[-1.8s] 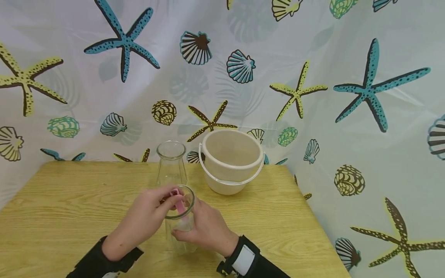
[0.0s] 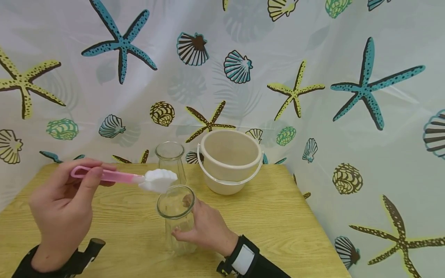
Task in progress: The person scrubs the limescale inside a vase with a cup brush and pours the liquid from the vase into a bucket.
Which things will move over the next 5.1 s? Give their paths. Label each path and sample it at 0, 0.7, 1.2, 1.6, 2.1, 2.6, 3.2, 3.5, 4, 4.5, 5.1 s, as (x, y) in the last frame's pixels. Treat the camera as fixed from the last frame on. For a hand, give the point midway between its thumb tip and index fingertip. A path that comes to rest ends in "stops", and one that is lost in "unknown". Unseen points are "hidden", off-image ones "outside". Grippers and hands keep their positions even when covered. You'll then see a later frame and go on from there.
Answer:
pink-handled sponge cup brush: (130, 178) (125, 193) (136, 204) (142, 218) (143, 234) (144, 240) (143, 243) (142, 248) stops
clear glass vase: (179, 220) (180, 220) (180, 220) (180, 220) (180, 220) (180, 220) (181, 220) (181, 220) (181, 220) (182, 213) (193, 180)
left hand: (109, 165) (127, 190) (147, 207) (153, 224) (153, 255) (156, 266) (165, 260) (176, 223) (184, 214) (184, 207) (189, 179)
right hand: (181, 211) (181, 212) (181, 212) (181, 211) (182, 211) (182, 211) (182, 211) (182, 209) (181, 208) (183, 201) (191, 169)

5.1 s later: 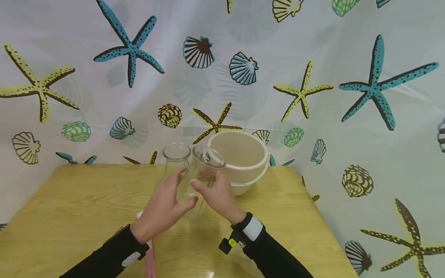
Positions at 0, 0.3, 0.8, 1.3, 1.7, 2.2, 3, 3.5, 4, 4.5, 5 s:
clear glass vase: (198, 181) (204, 169) (208, 156) (212, 151) (214, 151) (211, 152) (175, 166) (156, 171) (145, 171) (143, 173) (139, 176)
left hand: (194, 179) (199, 167) (206, 152) (215, 144) (218, 142) (213, 146) (173, 164) (155, 170) (145, 168) (144, 170) (140, 173)
right hand: (197, 169) (206, 157) (211, 147) (219, 141) (223, 142) (215, 144) (177, 154) (156, 160) (148, 161) (147, 162) (143, 165)

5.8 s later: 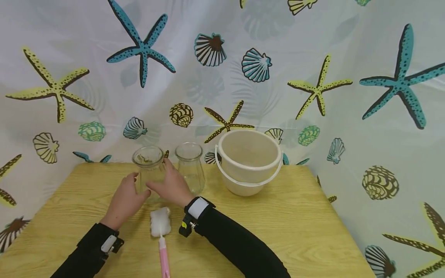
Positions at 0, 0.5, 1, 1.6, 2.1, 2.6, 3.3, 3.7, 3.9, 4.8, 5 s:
clear glass vase: (190, 168) (190, 168) (190, 168) (190, 169) (190, 171) (193, 177) (196, 194) (198, 201) (199, 203) (184, 211) (176, 213)
left hand: (148, 179) (165, 187) (183, 174) (190, 165) (192, 167) (193, 173) (202, 186) (204, 192) (204, 195) (190, 201) (183, 201)
right hand: (162, 167) (182, 170) (201, 167) (196, 161) (195, 163) (198, 168) (199, 181) (201, 190) (202, 193) (195, 203) (188, 206)

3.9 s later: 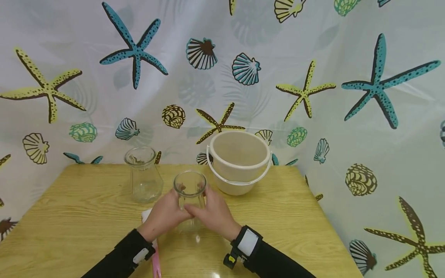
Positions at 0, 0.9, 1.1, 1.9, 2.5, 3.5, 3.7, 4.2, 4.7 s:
pink-handled sponge cup brush: (154, 246) (154, 246) (154, 246) (154, 246) (157, 244) (175, 243) (183, 244) (193, 245) (199, 243)
clear glass vase: (191, 202) (176, 209) (168, 211) (126, 224) (119, 229) (140, 223) (151, 222) (166, 220) (174, 218)
left hand: (196, 194) (181, 199) (174, 199) (135, 212) (130, 217) (150, 214) (159, 211) (173, 211) (179, 213)
right hand: (193, 191) (187, 201) (179, 203) (141, 218) (134, 222) (156, 217) (166, 216) (179, 215) (192, 217)

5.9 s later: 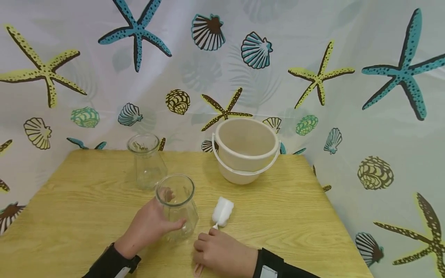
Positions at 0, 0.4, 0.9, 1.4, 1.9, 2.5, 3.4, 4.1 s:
pink-handled sponge cup brush: (212, 232) (233, 220) (218, 186) (200, 168) (181, 187) (177, 205) (178, 206) (174, 205)
right hand: (203, 258) (206, 233) (215, 186) (215, 156) (185, 173) (175, 189) (183, 188) (171, 190)

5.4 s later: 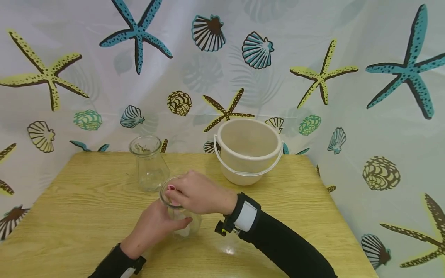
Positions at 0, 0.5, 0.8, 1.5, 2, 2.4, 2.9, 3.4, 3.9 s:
right hand: (176, 193) (174, 186) (179, 184) (176, 192) (173, 183) (178, 181) (181, 187) (176, 188) (176, 182)

